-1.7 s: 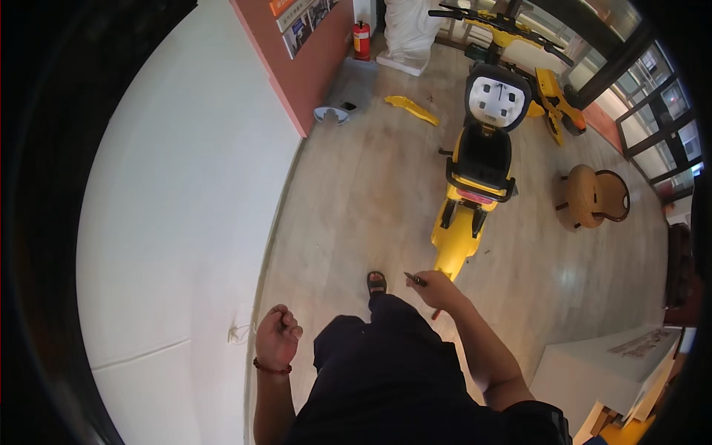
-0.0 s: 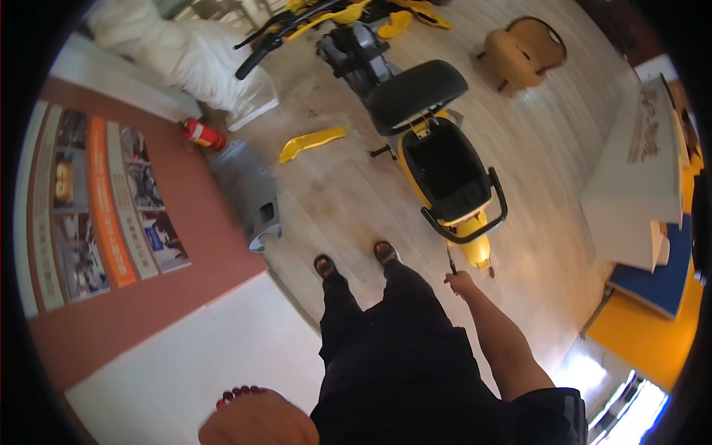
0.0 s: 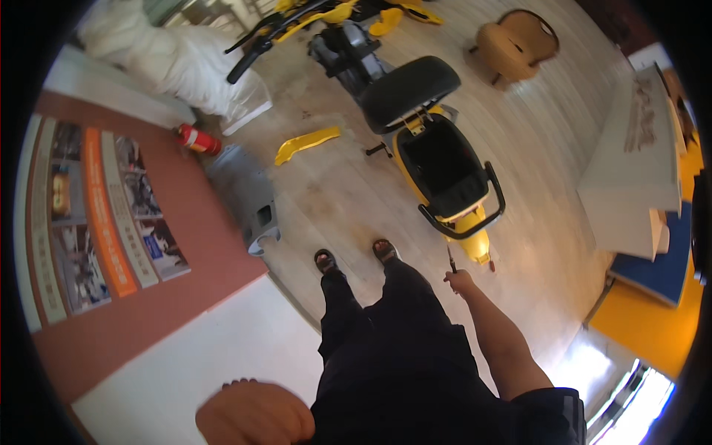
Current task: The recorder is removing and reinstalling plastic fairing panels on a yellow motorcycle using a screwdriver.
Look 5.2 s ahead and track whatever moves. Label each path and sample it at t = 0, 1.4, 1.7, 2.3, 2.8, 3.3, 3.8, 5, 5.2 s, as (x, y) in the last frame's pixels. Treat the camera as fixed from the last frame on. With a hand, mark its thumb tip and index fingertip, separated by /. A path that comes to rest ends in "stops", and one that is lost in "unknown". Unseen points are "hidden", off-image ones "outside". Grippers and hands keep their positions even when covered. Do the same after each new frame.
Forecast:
black L-shaped screwdriver: (453, 265) (432, 305) (438, 298) (448, 273) (419, 243) (406, 201) (359, 167) (334, 150) (336, 148)
black screwdriver bit: hidden (267, 246) (291, 260) hidden hidden hidden hidden hidden hidden
left hand: outside (268, 242)/(272, 228) (295, 246)/(301, 242) (276, 272)/(279, 268) (232, 270)/(236, 266) (217, 260)/(220, 254) (246, 229)/(250, 222) (304, 188)/(306, 184) (304, 183)/(306, 179)
right hand: (448, 277)/(447, 283) (420, 312)/(414, 314) (427, 307)/(422, 310) (440, 286)/(438, 294) (411, 254)/(415, 261) (402, 218)/(409, 220) (355, 175)/(361, 181) (331, 150)/(332, 143) (334, 148)/(335, 144)

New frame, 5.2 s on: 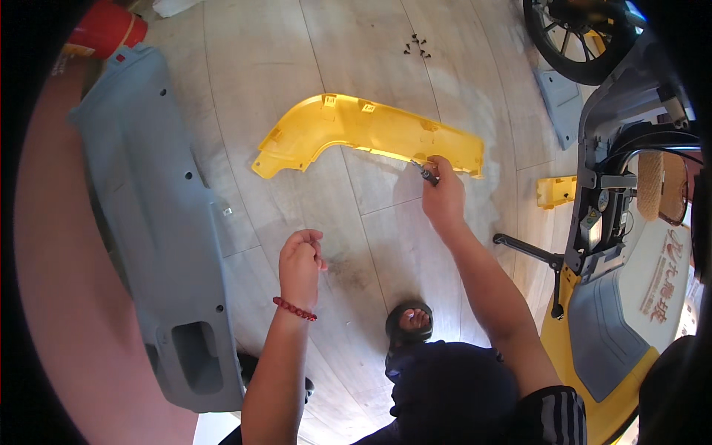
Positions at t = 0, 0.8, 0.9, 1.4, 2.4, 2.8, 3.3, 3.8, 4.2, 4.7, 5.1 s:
black L-shaped screwdriver: (429, 176) (412, 223) (411, 225) (515, 212) (473, 221) (465, 226) (455, 235) (440, 238) stops
curved yellow fairing panel: (363, 125) (368, 178) (369, 176) (361, 168) stops
curved yellow fairing panel: (557, 190) (557, 190) (557, 190) (557, 190) (535, 187) (532, 188) (527, 190) (522, 189) (518, 192) stops
right hand: (428, 172)/(433, 161) (414, 209)/(420, 187) (412, 210)/(419, 184) (514, 209)/(528, 194) (472, 212)/(492, 199) (466, 217)/(486, 202) (458, 224)/(477, 206) (446, 226)/(466, 207) (443, 231)/(464, 211) unknown

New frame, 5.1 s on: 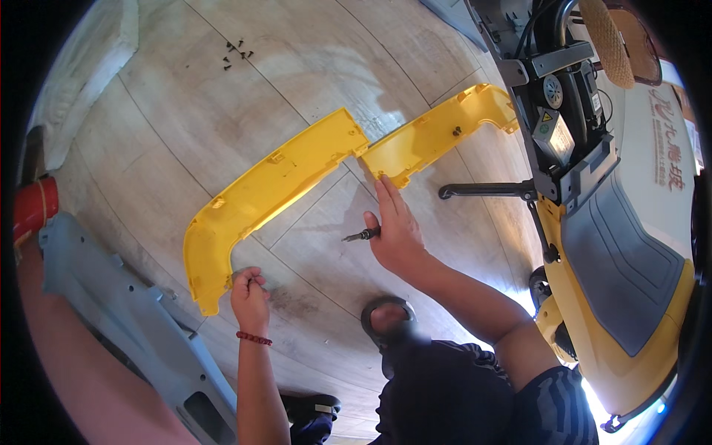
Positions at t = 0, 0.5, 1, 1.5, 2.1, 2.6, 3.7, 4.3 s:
black L-shaped screwdriver: (368, 234) (368, 262) (346, 262) (341, 255) (352, 247) stops
large grey plastic panel: (133, 336) (133, 336) (133, 336) (133, 336) (133, 336) (133, 336) (110, 381) (94, 374)
left hand: (254, 282)/(258, 271) (264, 286)/(265, 272) (264, 292)/(266, 281) (268, 282)/(271, 275) (275, 293)/(278, 284) (232, 354)/(232, 350) (110, 432)/(114, 415) unknown
right hand: (370, 217)/(382, 183) (364, 234)/(363, 219) (349, 261)/(354, 258) (348, 259)/(354, 255) (356, 251)/(366, 249) stops

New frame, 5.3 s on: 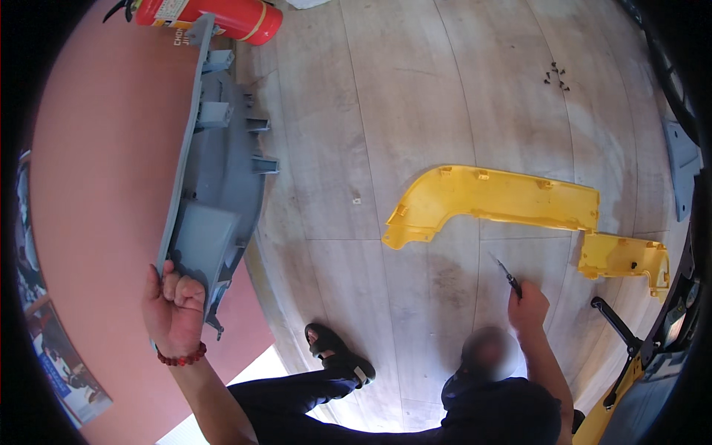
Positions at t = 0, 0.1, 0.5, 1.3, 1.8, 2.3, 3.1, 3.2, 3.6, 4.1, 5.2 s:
black L-shaped screwdriver: (514, 284) (513, 283) (514, 284) (505, 272) hidden hidden hidden hidden hidden hidden hidden
large grey plastic panel: (214, 178) (213, 178) (215, 179) (213, 186) (225, 209) (249, 222) (269, 242) (269, 243) (270, 239) (277, 252) (269, 242)
small metal clip nut: (356, 200) (356, 200) (356, 200) (356, 200) (356, 200) hidden hidden hidden (303, 215) (230, 229) (225, 272)
left hand: (150, 266)/(164, 264) (150, 267)/(165, 264) (152, 269)/(166, 266) (148, 281)/(160, 281) (162, 307)/(175, 308) (202, 341)/(213, 342) (263, 372)/(267, 380) (263, 372)/(268, 378) (265, 368)/(269, 375) (263, 364)/(267, 374) (263, 362)/(267, 373)
right hand: (515, 292)/(521, 294) (515, 291)/(521, 294) (515, 292)/(521, 294) (514, 283)/(522, 279) (378, 211)/(373, 198) (363, 208)/(362, 206) (297, 255)/(293, 251) (301, 249)/(295, 244) (297, 227)/(285, 222) (230, 231)/(228, 229) (227, 272)/(217, 266)

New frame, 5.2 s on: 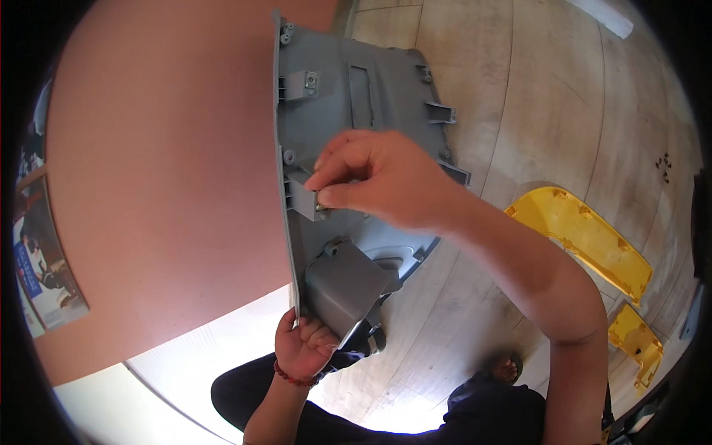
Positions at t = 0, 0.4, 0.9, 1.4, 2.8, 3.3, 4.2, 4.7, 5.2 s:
large grey plastic panel: (350, 178) (351, 180) (373, 168) (375, 173) (424, 164) (403, 167) (413, 154) (416, 145) (419, 144)
left hand: (294, 310)/(299, 326) (293, 311)/(297, 326) (291, 311)/(295, 326) (288, 311)/(293, 324) (269, 310)/(287, 327) (264, 297)/(303, 309) (340, 243)/(372, 244) (352, 231)/(381, 233) (359, 218)/(375, 216)
right hand: (328, 204)/(314, 190) (340, 228)/(330, 194) (332, 226)/(334, 201) (350, 239)/(339, 193) (360, 180)/(371, 149) (402, 126)/(390, 114) (444, 115)/(427, 122) (442, 138)/(435, 131) (445, 170)/(444, 171)

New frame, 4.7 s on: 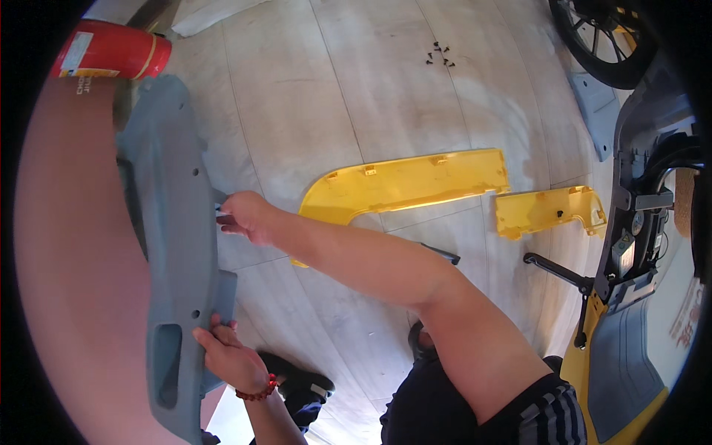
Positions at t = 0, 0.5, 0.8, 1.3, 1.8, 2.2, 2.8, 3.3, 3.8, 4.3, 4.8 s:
large grey plastic panel: (176, 250) (180, 245) (182, 247) (183, 246) (195, 278) stops
short black screw: (560, 214) (560, 214) (560, 214) (560, 214) (560, 214) (560, 214) (561, 206) (562, 199) (379, 309) (380, 298) (387, 294)
left hand: (193, 331)/(218, 317) (198, 317)/(216, 305) (204, 316)/(221, 302) (212, 312)/(231, 301) (268, 303)/(276, 292) (288, 306)/(293, 294) (299, 302)/(304, 291) (299, 302)/(304, 293) (370, 310)/(372, 303) (340, 306)/(352, 294) (349, 313)/(358, 298)
right hand: (221, 210)/(217, 207) (243, 232)/(244, 232) (250, 240)/(246, 242) (268, 285)/(262, 286) (279, 301)/(275, 302) (513, 188)/(512, 181) (559, 206)/(562, 204) (551, 201)/(555, 198) (379, 317)/(373, 308) (380, 307)/(371, 298) (388, 299)/(377, 281)

